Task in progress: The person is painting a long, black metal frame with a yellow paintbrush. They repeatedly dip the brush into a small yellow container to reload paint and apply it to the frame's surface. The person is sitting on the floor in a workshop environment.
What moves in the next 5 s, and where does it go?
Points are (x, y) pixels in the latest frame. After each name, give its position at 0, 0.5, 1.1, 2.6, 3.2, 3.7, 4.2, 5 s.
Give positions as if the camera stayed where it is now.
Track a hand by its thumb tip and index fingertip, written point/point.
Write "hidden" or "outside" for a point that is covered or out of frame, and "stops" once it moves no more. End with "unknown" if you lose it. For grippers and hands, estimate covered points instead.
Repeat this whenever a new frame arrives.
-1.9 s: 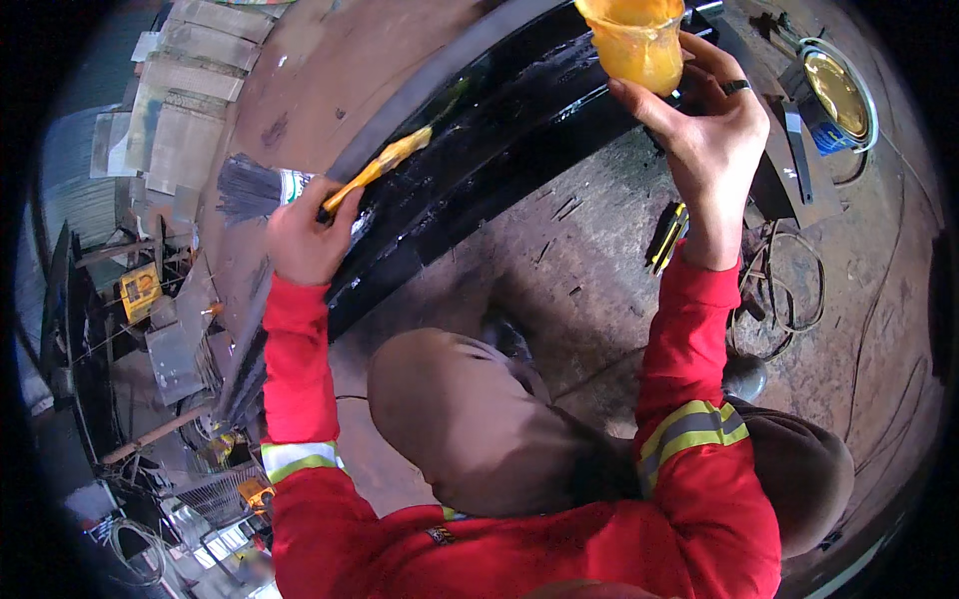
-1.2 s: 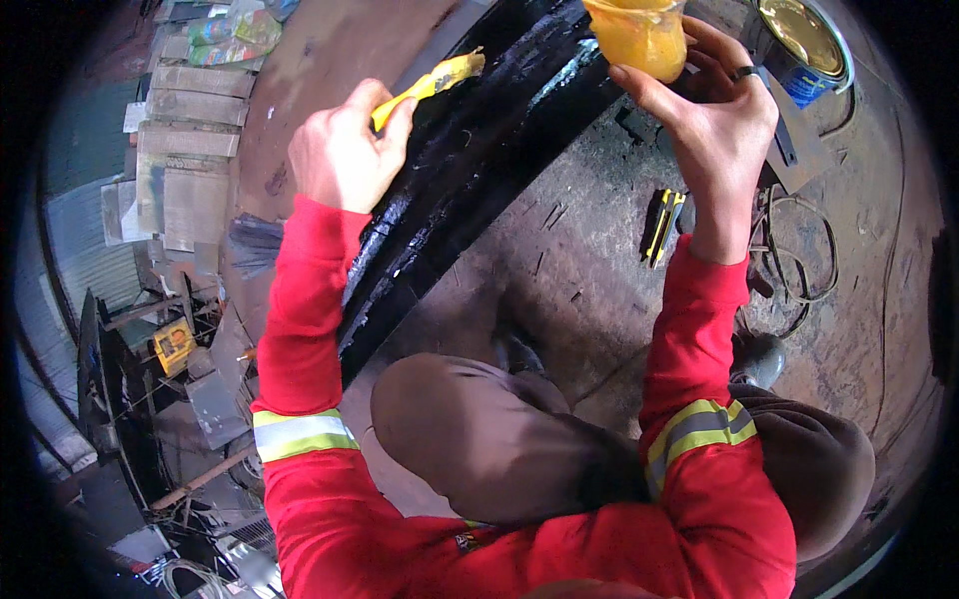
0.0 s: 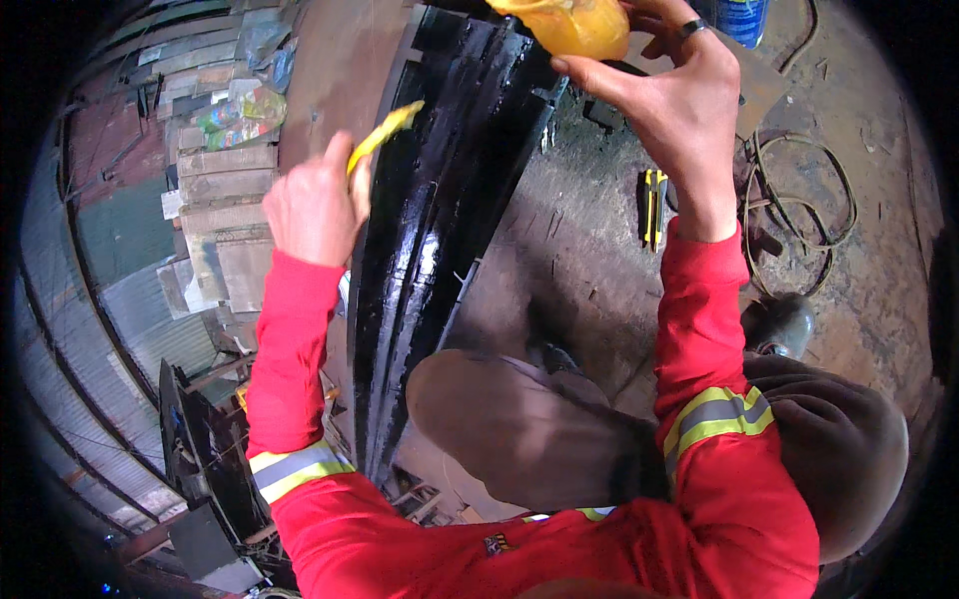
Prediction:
yellow paintbrush: (381, 133) (387, 119) (374, 152) (348, 267) (350, 310) (356, 306) (351, 246) (358, 296)
small yellow paint container: (572, 21) (576, 25) (546, 57) (454, 131) (417, 168) (417, 170) (435, 161) (441, 163)
left hand: (365, 159)/(347, 150) (349, 158)/(361, 134) (348, 182)/(346, 163) (340, 291)/(331, 301) (343, 330)/(334, 340) (347, 337)/(340, 333) (342, 274)/(332, 264) (350, 321)/(345, 314)
right hand: (567, 53)/outside (578, 58)/outside (537, 84)/(574, 12) (441, 157)/(455, 75) (415, 197)/(422, 119) (418, 201)/(422, 121) (427, 183)/(436, 104) (433, 188)/(440, 113)

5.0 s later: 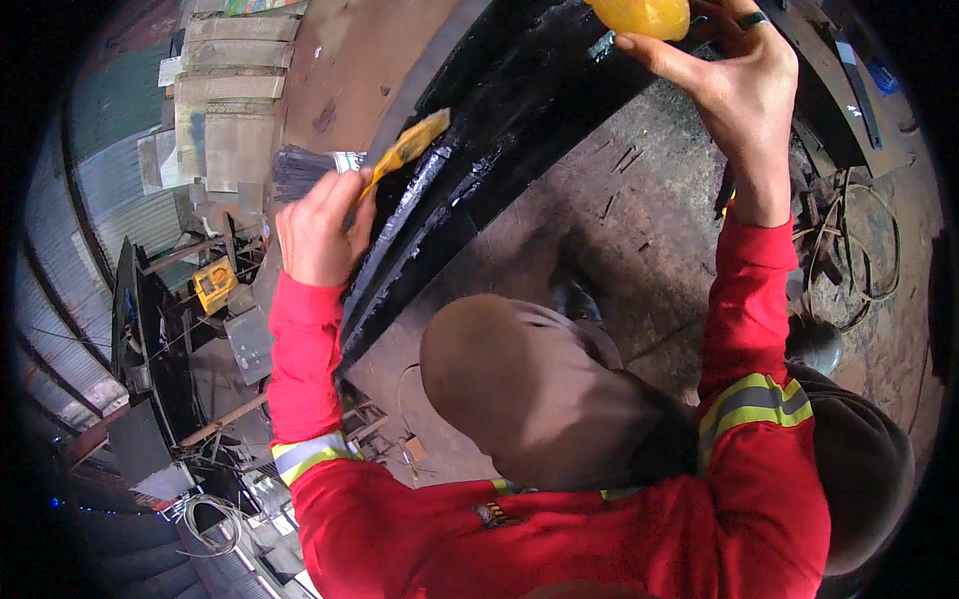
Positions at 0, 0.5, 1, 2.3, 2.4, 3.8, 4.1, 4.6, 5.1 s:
yellow paintbrush: (393, 159) (377, 169) (375, 193) (379, 184) (382, 190) (376, 151) (407, 162) (414, 138) (422, 94)
small yellow paint container: (641, 13) (647, 16) (630, 17) (591, 6) (585, 5) outside outside outside outside
left hand: (371, 190)/(368, 178) (347, 201)/(342, 194) (354, 230)/(344, 220) (377, 216)/(361, 223) (384, 223)/(368, 230) (381, 183)/(366, 194) (400, 193)/(387, 205) (399, 170)/(387, 166) (411, 124)/(392, 130)
right hand: (623, 33)/outside (625, 31)/outside (613, 35)/outside (586, 52)/outside (588, 54)/outside (643, 28)/outside (654, 19)/outside (674, 11)/outside (685, 14)/outside

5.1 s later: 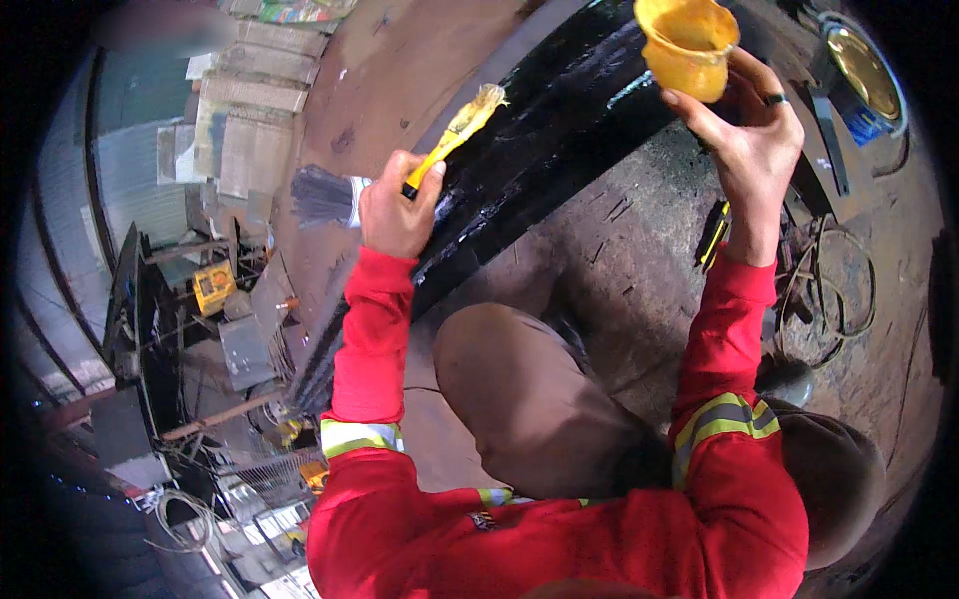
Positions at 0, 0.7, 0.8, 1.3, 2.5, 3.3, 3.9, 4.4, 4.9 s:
yellow paintbrush: (451, 139) (467, 99) (488, 111) (496, 125) (469, 108) (504, 50) (427, 162) (418, 160) (440, 121)
small yellow paint container: (686, 45) (736, 42) (745, 45) (742, 51) (727, 51) (748, 48) (731, 46) (727, 48) (716, 47)
left hand: (439, 165)/(422, 168) (455, 133)/(443, 127) (464, 151)/(457, 143) (473, 149)/(464, 135) (449, 132)/(442, 119) (482, 49)/(464, 39) (405, 175)/(400, 188) (405, 179)/(385, 183) (417, 140)/(408, 140)
right hand: (673, 93)/(715, 45) (714, 77)/(755, 50) (721, 80)/(760, 53) (719, 87)/(760, 60) (706, 91)/(748, 58) (731, 89)/(771, 61) (710, 85)/(751, 52) (704, 89)/(746, 54) (695, 89)/(736, 53)

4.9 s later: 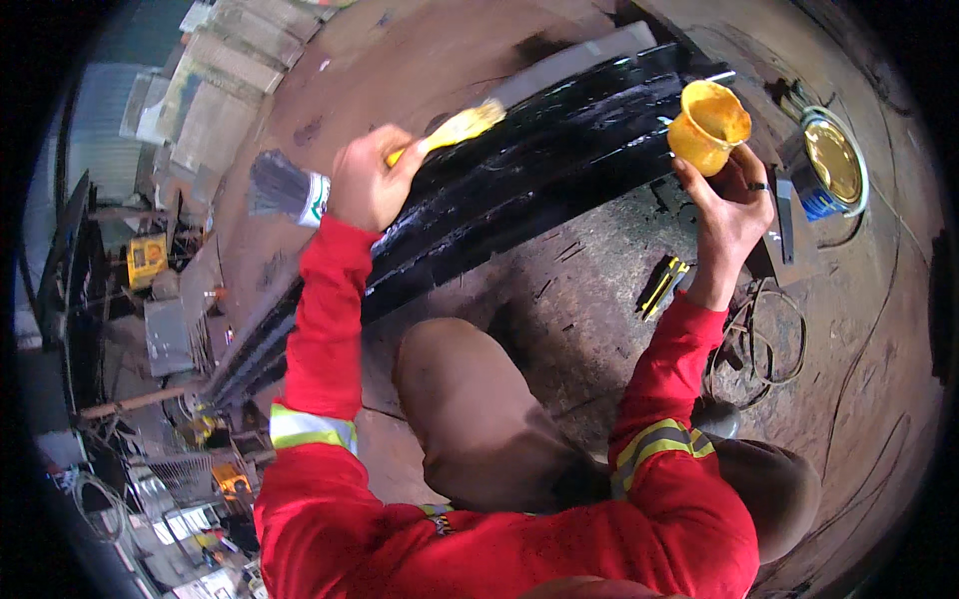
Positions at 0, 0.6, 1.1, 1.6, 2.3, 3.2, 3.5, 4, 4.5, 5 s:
yellow paintbrush: (439, 138) (531, 100) (706, 169) (627, 155) (563, 134) (561, 78) (578, 82) (638, 60) (637, 50) (631, 57)
small yellow paint container: (707, 127) (746, 159) (685, 184) (670, 176) (679, 162) (740, 161) (736, 161) (747, 165) (755, 158) (766, 165)
left hand: (413, 151)/(403, 149) (508, 104)/(490, 98) (674, 184)/(683, 170) (612, 160)/(606, 148) (516, 158)/(515, 141) (540, 85)/(530, 72) (560, 88)/(556, 77) (614, 63)/(614, 52) (590, 54)/(615, 55) (612, 56)/(602, 41)
right hand: (679, 160)/(722, 135) (719, 189)/(757, 165) (688, 212)/(718, 166) (675, 214)/(704, 168) (673, 198)/(708, 166) (721, 195)/(759, 173) (721, 193)/(761, 174) (730, 195)/(768, 175) (737, 193)/(777, 175) (746, 197)/(785, 181)

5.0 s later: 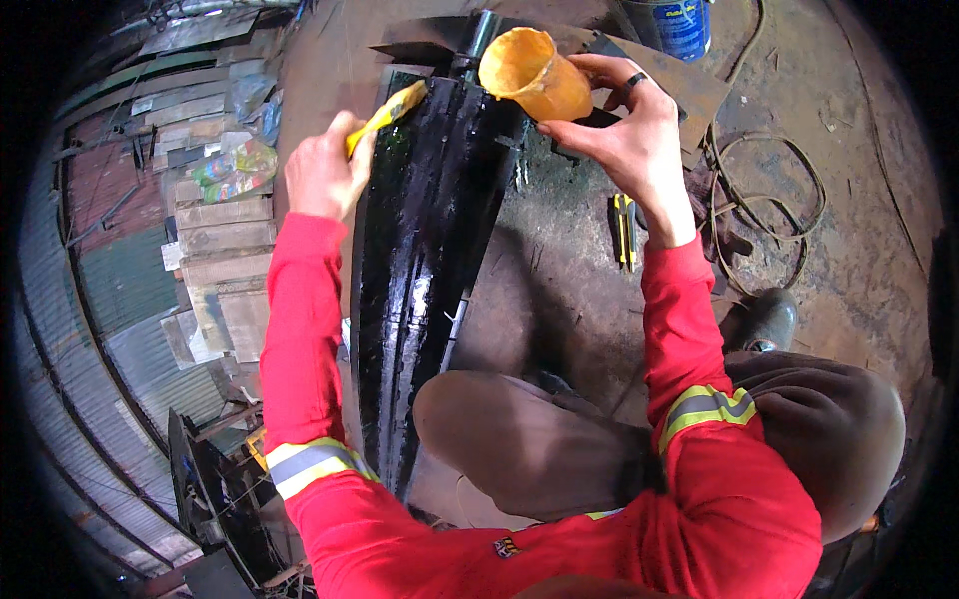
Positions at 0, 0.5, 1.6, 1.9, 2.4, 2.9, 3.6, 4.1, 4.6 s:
yellow paintbrush: (384, 117) (386, 110) (342, 134) (361, 139) (371, 112) (392, 156) (340, 179) (363, 197) (355, 166)
small yellow paint container: (535, 75) (533, 72) (520, 85) (512, 87) (548, 70) (538, 73) (525, 77) (517, 84) (531, 79)
left hand: (370, 135)/(356, 132) (383, 134)/(365, 133) (332, 148)/(313, 151) (348, 155)/(331, 157) (353, 144)/(341, 134) (367, 196)/(375, 177) (343, 214)/(330, 211) (352, 233)/(344, 226) (342, 185)/(329, 180)
right hand: (548, 124)/(573, 61) (549, 121)/(572, 56) (540, 128)/(561, 64) (531, 131)/(552, 64) (557, 117)/(581, 57) (549, 121)/(572, 56) (541, 125)/(564, 63) (533, 132)/(555, 68) (544, 128)/(567, 63)

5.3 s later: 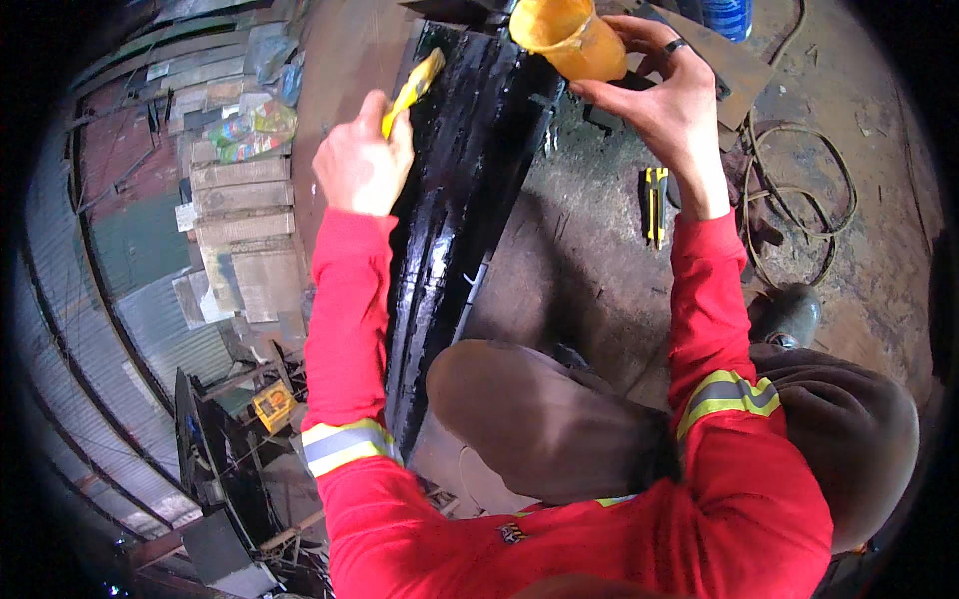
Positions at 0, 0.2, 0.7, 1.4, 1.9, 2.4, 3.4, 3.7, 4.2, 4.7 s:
yellow paintbrush: (409, 94) (399, 157) (358, 160) (398, 157) (255, 215) (84, 268) (193, 295) (179, 321) (184, 338) (283, 312)
small yellow paint container: (568, 36) (554, 46) (555, 45) (528, 63) (405, 132) (135, 222) (196, 217) (190, 204) (214, 188) (245, 114)
left hand: (405, 122)/(381, 117) (386, 170)/(370, 165) (354, 184)/(343, 184) (374, 191)/(379, 180) (248, 266)/(241, 250) (97, 300)/(84, 286) (193, 329)/(196, 320) (180, 354)/(181, 346) (177, 372)/(189, 363) (272, 342)/(283, 335)
right hand: (578, 84)/(606, 21) (569, 94)/(594, 34) (565, 94)/(587, 34) (549, 110)/(562, 47) (441, 147)/(410, 75) (144, 238)/(120, 155) (198, 236)/(187, 188) (190, 235)/(186, 182) (214, 228)/(216, 169) (243, 153)/(250, 100)

